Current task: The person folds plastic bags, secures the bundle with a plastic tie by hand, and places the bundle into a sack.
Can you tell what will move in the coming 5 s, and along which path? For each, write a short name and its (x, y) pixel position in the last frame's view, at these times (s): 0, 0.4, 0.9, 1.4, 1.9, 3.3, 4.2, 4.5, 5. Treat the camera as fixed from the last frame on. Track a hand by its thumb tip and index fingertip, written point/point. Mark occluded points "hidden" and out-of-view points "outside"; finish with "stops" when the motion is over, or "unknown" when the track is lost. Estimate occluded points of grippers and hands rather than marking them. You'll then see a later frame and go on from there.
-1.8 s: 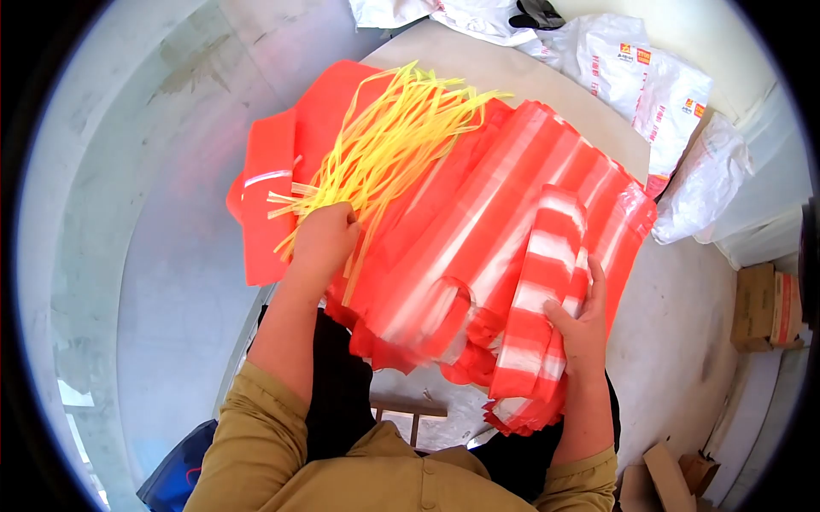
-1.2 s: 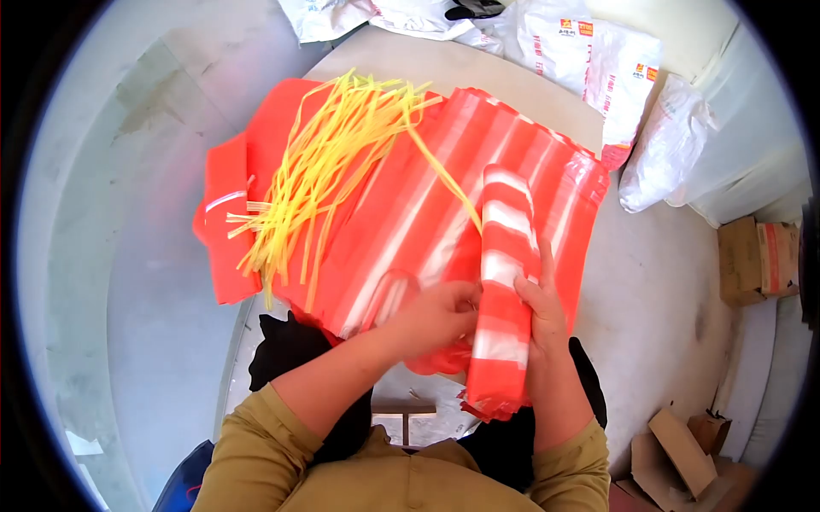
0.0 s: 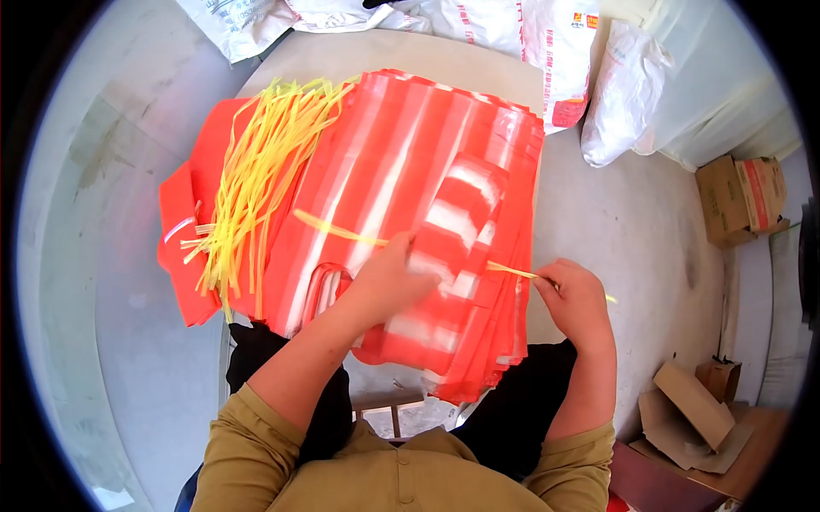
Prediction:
yellow plastic tie strip: (474, 261) (493, 271) (416, 236) (415, 242) (431, 261) (445, 258) (452, 261) (444, 260) (438, 259)
left hand: (436, 278)/(413, 240) (436, 281)/(416, 253) (427, 277)/(414, 254) (384, 260)/(377, 255) (423, 265)/(430, 247) (418, 252)/(400, 248) (427, 261)/(394, 255) (425, 259)/(393, 256) (417, 256)/(392, 256)
right hand: (541, 284)/(540, 279) (504, 288)/(490, 282) (436, 260)/(423, 248) (426, 268)/(418, 251) (430, 270)/(424, 257) (477, 272)/(472, 251) (481, 274)/(483, 275) (459, 260)/(459, 275) (447, 253)/(462, 272)

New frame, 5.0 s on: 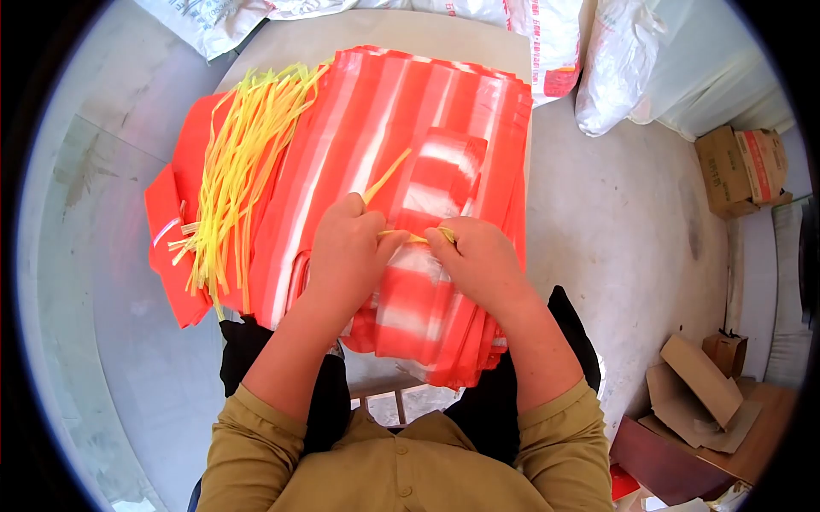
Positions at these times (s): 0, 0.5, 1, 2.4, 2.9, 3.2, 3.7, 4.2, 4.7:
folded bundle of red-and-white striped plastic bags: (428, 241) (429, 242) (427, 242) (420, 247) (419, 246) (420, 247) (420, 249) (420, 249) (391, 255)
yellow plastic tie strip: (422, 238) (415, 235) (422, 240) (426, 239) (425, 239) (428, 243) (432, 250) (425, 249) (392, 256)
left hand: (399, 236)/(372, 239) (406, 247)/(389, 244) (396, 234)/(365, 174) (418, 238)/(408, 242) (416, 251)/(414, 244) (416, 248)/(410, 244) (410, 245)/(406, 242) (389, 240)/(387, 224) (385, 251)/(393, 228)
right hand: (430, 231)/(449, 251) (418, 243)/(437, 250) (431, 247)/(436, 244) (431, 247)/(427, 233) (433, 243)/(422, 223) (428, 255)/(428, 228) (448, 261)/(450, 231) (464, 247)/(471, 218) (432, 253)/(429, 200)

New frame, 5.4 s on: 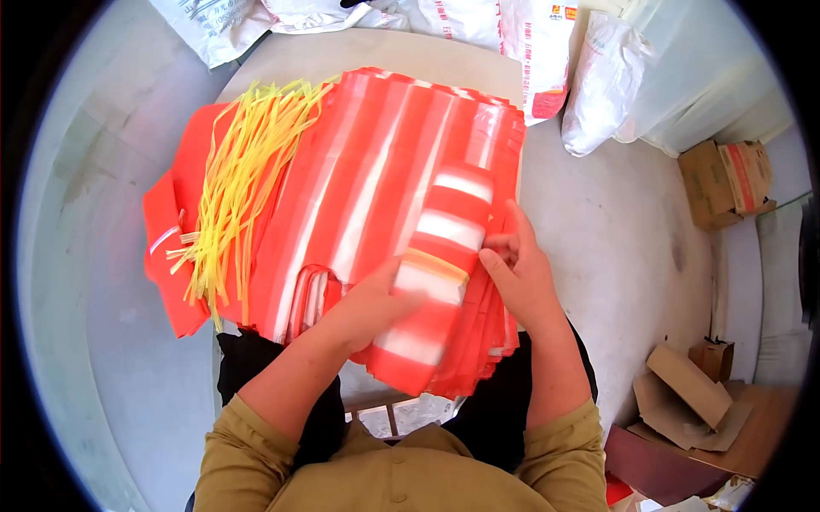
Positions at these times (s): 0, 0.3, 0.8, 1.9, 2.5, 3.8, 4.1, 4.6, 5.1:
folded bundle of red-and-white striped plastic bags: (433, 273) (437, 272) (438, 271) (441, 282) (497, 278) (536, 411) (525, 408) (527, 407) (513, 398)
yellow plastic tie strip: (436, 264) (438, 262) (440, 261) (445, 265) (503, 256) (545, 401) (531, 401) (532, 401) (515, 396)
left hand: (431, 294)/(426, 262) (435, 302)/(428, 261) (439, 305)/(430, 260) (415, 341)/(407, 258) (430, 428)/(461, 339) (391, 401)/(388, 384) (393, 393)/(389, 378) (381, 389)/(376, 377) (376, 396)/(373, 383)
right hand: (482, 257)/(507, 205) (463, 282)/(479, 236) (476, 267)/(490, 227) (493, 250)/(508, 214) (500, 305)/(512, 257) (536, 423)/(544, 408) (525, 418)/(531, 406) (507, 428)/(521, 413) (489, 415)/(489, 409)

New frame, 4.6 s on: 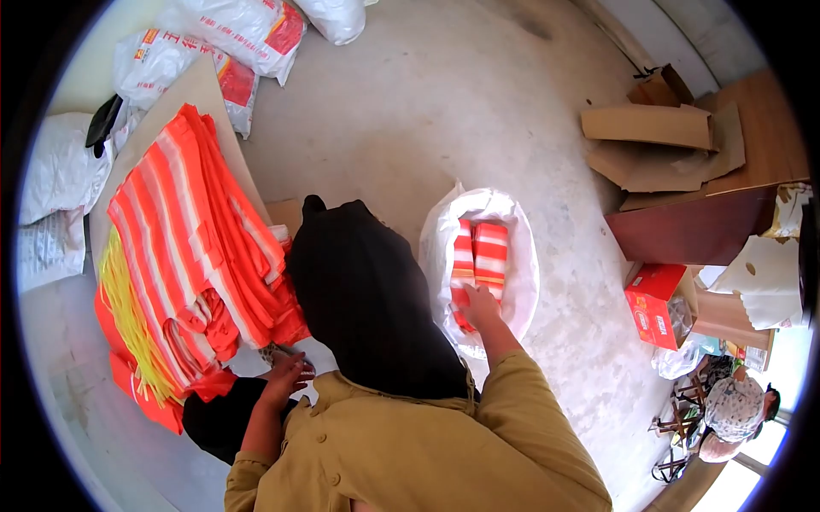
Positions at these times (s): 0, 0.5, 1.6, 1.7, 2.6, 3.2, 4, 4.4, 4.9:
left hand: (299, 362)/(302, 354) (306, 370)/(307, 360) (312, 376)/(312, 365) (312, 376)/(312, 364) (316, 377)/(312, 364) (330, 376)/(329, 364) (329, 384)/(322, 366) stops
right hand: (458, 307)/(464, 283) (450, 304)/(448, 298) (453, 311)/(447, 312) (452, 315)/(446, 317) (465, 276)/(470, 270) (390, 222)/(394, 201) (310, 254)/(300, 241) (302, 255)/(293, 245) (285, 263)/(278, 255)

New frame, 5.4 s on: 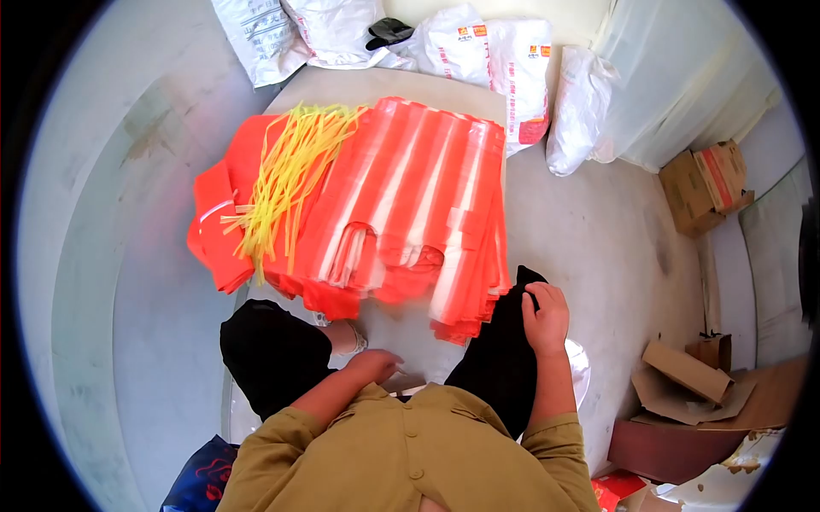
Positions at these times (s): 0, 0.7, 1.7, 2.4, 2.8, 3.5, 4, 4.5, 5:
left hand: (395, 371)/(396, 361) (454, 228)/(468, 213) (452, 299)/(453, 294) (452, 310)/(454, 293) (447, 322)/(452, 303) (293, 265)/(288, 249) (213, 272)/(222, 272) (204, 276)/(212, 292) (214, 272)/(215, 275)

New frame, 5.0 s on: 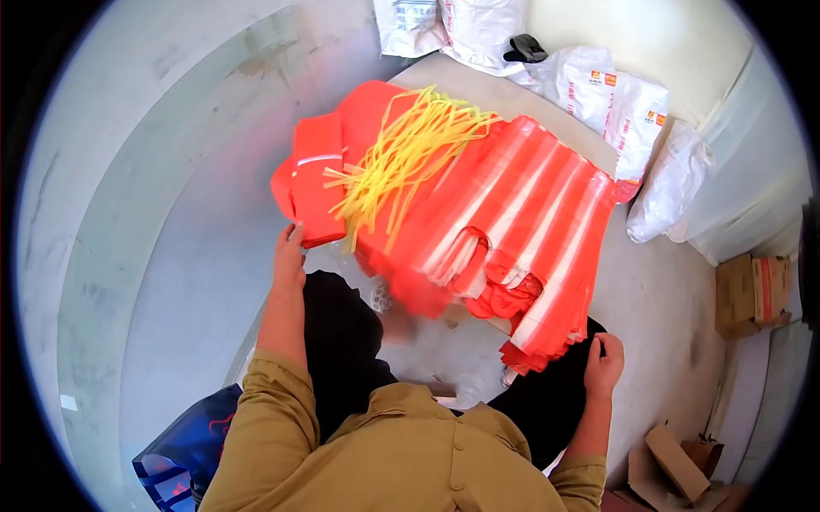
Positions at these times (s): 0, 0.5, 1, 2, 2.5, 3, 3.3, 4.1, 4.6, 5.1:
left hand: (298, 221)/(295, 224) (306, 225)/(307, 225) (301, 227)/(303, 229) (268, 226)/(275, 239) (268, 226)/(274, 239) (268, 228)/(273, 237) (318, 230)/(317, 233) (493, 283)/(512, 256) (506, 258)/(509, 252) (516, 256)/(518, 252)
right hand: (597, 341)/(598, 337) (597, 340)/(598, 338) (597, 340)/(598, 337) (597, 339)/(598, 337) (598, 340)/(599, 336) (597, 341)/(600, 337) (598, 341)/(599, 339) (603, 343)/(604, 341) (602, 342)/(603, 340) (569, 330)/(580, 317)

